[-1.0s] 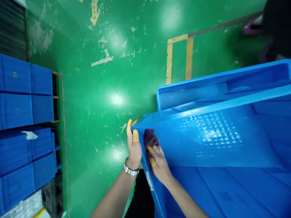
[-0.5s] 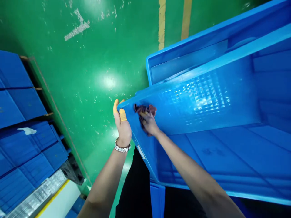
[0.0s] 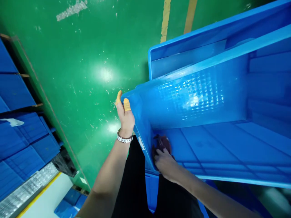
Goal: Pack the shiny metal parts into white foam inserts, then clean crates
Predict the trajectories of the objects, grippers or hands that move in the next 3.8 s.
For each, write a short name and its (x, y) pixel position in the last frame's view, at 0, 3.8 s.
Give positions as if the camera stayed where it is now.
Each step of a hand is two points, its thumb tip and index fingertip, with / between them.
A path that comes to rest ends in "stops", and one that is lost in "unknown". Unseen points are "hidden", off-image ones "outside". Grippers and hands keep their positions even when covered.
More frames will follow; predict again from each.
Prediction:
blue plastic crate: (209, 118) (225, 124)
dark reddish cleaning rag: (162, 144) (227, 128)
left hand: (125, 99)/(120, 91) (132, 95)/(130, 95)
right hand: (158, 163)/(156, 163) (226, 135)/(223, 133)

